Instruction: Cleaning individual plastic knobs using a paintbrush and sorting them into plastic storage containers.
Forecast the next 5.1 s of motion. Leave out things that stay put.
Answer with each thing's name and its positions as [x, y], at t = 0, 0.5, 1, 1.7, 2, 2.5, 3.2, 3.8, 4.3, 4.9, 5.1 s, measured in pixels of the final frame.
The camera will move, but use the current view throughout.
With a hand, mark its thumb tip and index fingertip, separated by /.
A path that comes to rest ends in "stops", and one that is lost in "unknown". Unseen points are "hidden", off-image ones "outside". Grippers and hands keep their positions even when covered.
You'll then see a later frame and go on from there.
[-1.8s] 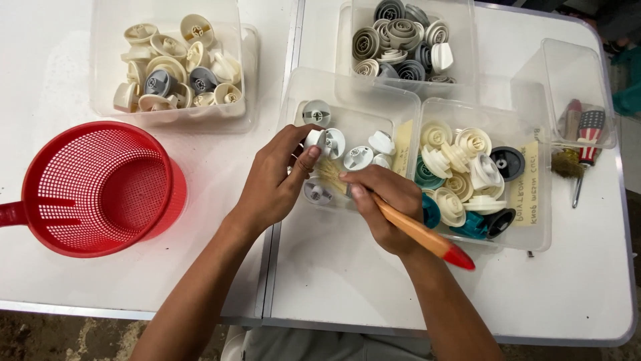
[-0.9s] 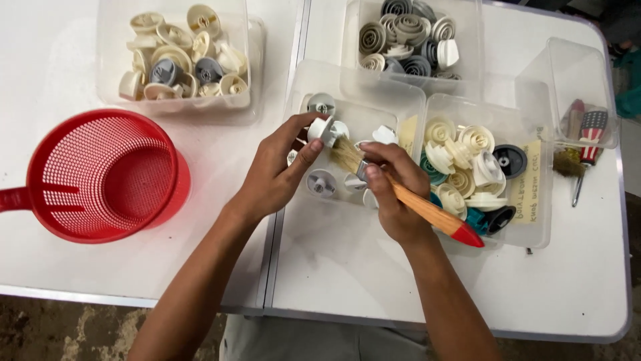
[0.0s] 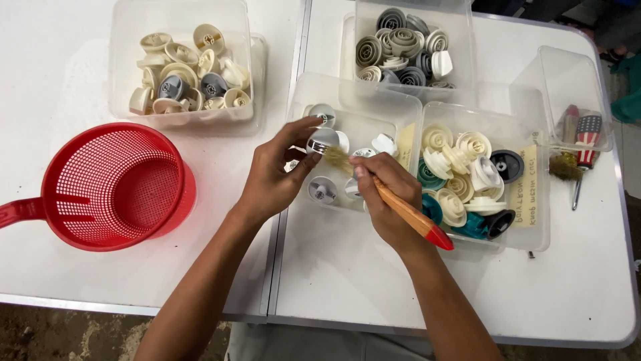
wooden paintbrush with red tip: [389, 198] [400, 188] [400, 195] [387, 201] [383, 206] [373, 210] [394, 195] [400, 187] [401, 201] [396, 204] [390, 207]
left hand: [313, 156]/[319, 119] [308, 155]/[321, 118] [311, 154]/[321, 120] [310, 154]/[323, 125] [317, 155]/[332, 136] [315, 164]/[330, 133] [320, 163]/[329, 135] [328, 157]/[320, 137] [325, 152]/[308, 121] [328, 157]/[324, 128] [320, 157]/[329, 130]
right hand: [362, 164]/[351, 161] [375, 156]/[362, 157] [372, 159]/[358, 159] [350, 171]/[341, 171] [357, 177]/[346, 165] [340, 183]/[336, 175] [368, 161]/[351, 164] [378, 154]/[364, 154] [373, 165]/[359, 160] [369, 164]/[356, 163] [362, 176]/[351, 167]

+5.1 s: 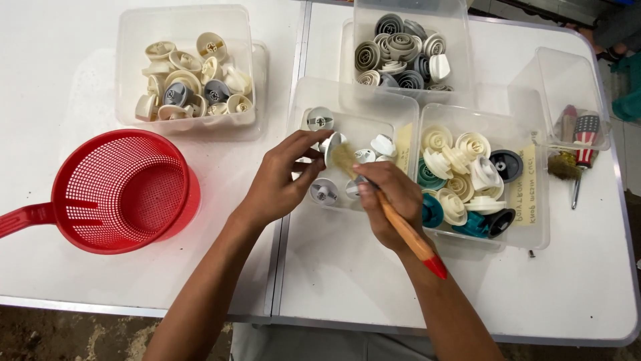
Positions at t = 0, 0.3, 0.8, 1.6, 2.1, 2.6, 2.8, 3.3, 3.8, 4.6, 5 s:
wooden paintbrush with red tip: [391, 211] [379, 198] [402, 214] [397, 207] [431, 210] [446, 164] [414, 196] [414, 98] [389, 79] [470, 81] [427, 142]
clear container of white knobs: [352, 149] [352, 149] [352, 149] [352, 149] [352, 149] [329, 166] [318, 167] [326, 157] [340, 139] [344, 141] [307, 160]
left hand: [321, 162]/[331, 136] [316, 151]/[321, 137] [316, 152]/[323, 140] [318, 152]/[325, 140] [323, 169]/[319, 137] [266, 180]/[258, 155] [289, 216]/[252, 166] [297, 214]/[258, 169] [306, 198]/[275, 159] [279, 168]/[280, 152] [240, 185]/[241, 167]
right hand: [363, 180]/[352, 172] [355, 171]/[346, 173] [365, 181]/[352, 183] [366, 180]/[349, 186] [418, 173]/[397, 163] [413, 154]/[443, 126] [381, 190]/[406, 155] [387, 104]/[408, 71] [393, 89]/[394, 61] [444, 85]/[455, 74] [399, 143]/[419, 123]

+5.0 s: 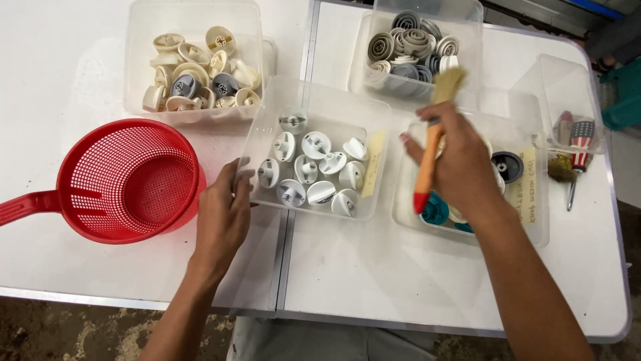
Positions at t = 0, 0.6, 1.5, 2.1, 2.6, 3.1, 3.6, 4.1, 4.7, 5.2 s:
wooden paintbrush with red tip: [434, 138] [445, 114] [484, 88] [544, 42] [507, 54] [509, 33] [521, 30] [544, 25] [503, 14] [369, 28]
clear container of white knobs: [314, 153] [323, 112] [378, 78] [425, 54] [396, 59] [396, 49] [409, 48] [423, 46] [390, 35] [295, 48]
clear container for cream knobs: [194, 60] [194, 60] [194, 63] [202, 84] [194, 77] [230, 103] [226, 99] [228, 118] [223, 154] [222, 166]
clear plastic lid: [205, 82] [205, 82] [205, 82] [213, 97] [210, 97] hidden hidden hidden hidden hidden
red plastic strainer with handle: [130, 180] [130, 180] [130, 180] [130, 180] [130, 180] [130, 180] [122, 203] [97, 208] [66, 229] [58, 240]
pile of cream and grey knobs: [201, 73] [201, 73] [203, 73] [207, 93] [197, 89] [232, 116] [230, 112] [230, 131] [223, 165] [221, 177]
left hand: [247, 176]/[248, 158] [243, 151]/[248, 132] [236, 135]/[239, 116] [252, 143]/[244, 144] [248, 151]/[244, 131] [271, 168]/[285, 160] [262, 170]/[282, 159] [258, 199]/[270, 192] [254, 234]/[263, 243] [267, 246]/[254, 259]
right hand: [406, 139]/[427, 120] [410, 112]/[421, 102] [456, 92]/[472, 73] [508, 45]/[528, 32] [476, 53]/[493, 40] [474, 37]/[492, 25] [487, 33]/[508, 24] [504, 27]/[523, 24] [473, 15]/[496, 19] [356, 35]/[365, 18]

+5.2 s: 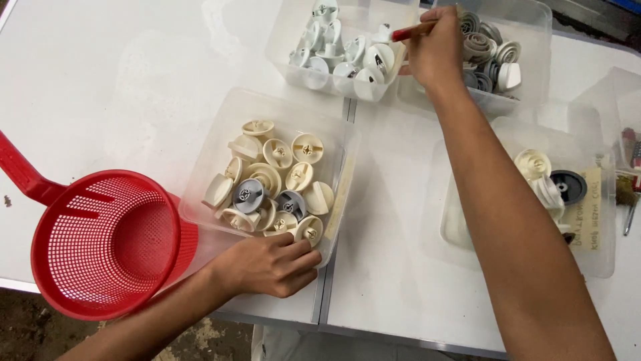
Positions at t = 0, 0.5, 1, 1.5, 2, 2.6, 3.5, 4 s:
wooden paintbrush with red tip: [426, 27] [395, 42] [397, 134] [446, 99] [459, 120] [443, 126] [417, 184] [480, 157]
clear container of white knobs: [340, 45] [324, 49] [334, 48] stops
clear container for cream knobs: [270, 170] [271, 170] [268, 166] [348, 189] [396, 185] stops
clear plastic lid: hidden hidden hidden [337, 192] [375, 191] stops
red plastic strainer with handle: [110, 244] [112, 249] [112, 249] [112, 249] [112, 249] [215, 174] [230, 155] [230, 155]
pile of cream and grey knobs: [268, 183] [268, 182] [268, 176] [340, 195] [383, 192] stops
left hand: [311, 255]/[298, 268] [316, 257]/[309, 264] [305, 243]/[298, 258] [377, 263]/[374, 282] [342, 310]/[344, 293] [286, 189]/[268, 165] [372, 218]/[393, 170] [377, 210]/[383, 165]
right hand: [410, 34]/[422, 16] [373, 39]/[399, 30] [375, 134]/[390, 123] [417, 99]/[440, 89] [433, 127]/[455, 111] [419, 133]/[439, 116] [419, 207]/[413, 177] [455, 169]/[480, 148]

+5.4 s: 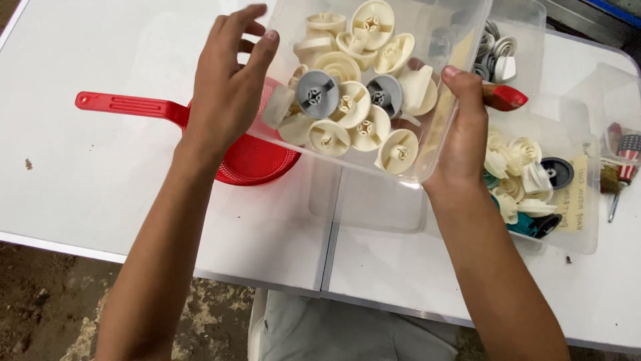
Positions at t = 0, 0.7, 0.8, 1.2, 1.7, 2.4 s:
wooden paintbrush with red tip: [493, 95] [392, 103] [373, 113] [330, 136] [324, 152] [323, 144]
clear container for cream knobs: [371, 80] [320, 74] [316, 74] [292, 73] [282, 67] [233, 72]
pile of cream and grey knobs: [353, 88] [308, 74] [294, 76] [262, 96] [253, 95] hidden
left hand: [267, 36]/[266, 11] [234, 98]/[220, 57] [235, 99]/[226, 59] [231, 103]/[225, 69] [264, 111]/[232, 77] [274, 142]/[245, 96]
right hand: [445, 73]/[413, 66] [354, 78]/[406, 67] [332, 90]/[387, 77] [276, 125]/[343, 110] [257, 145]/[325, 134] [265, 155]/[311, 136]

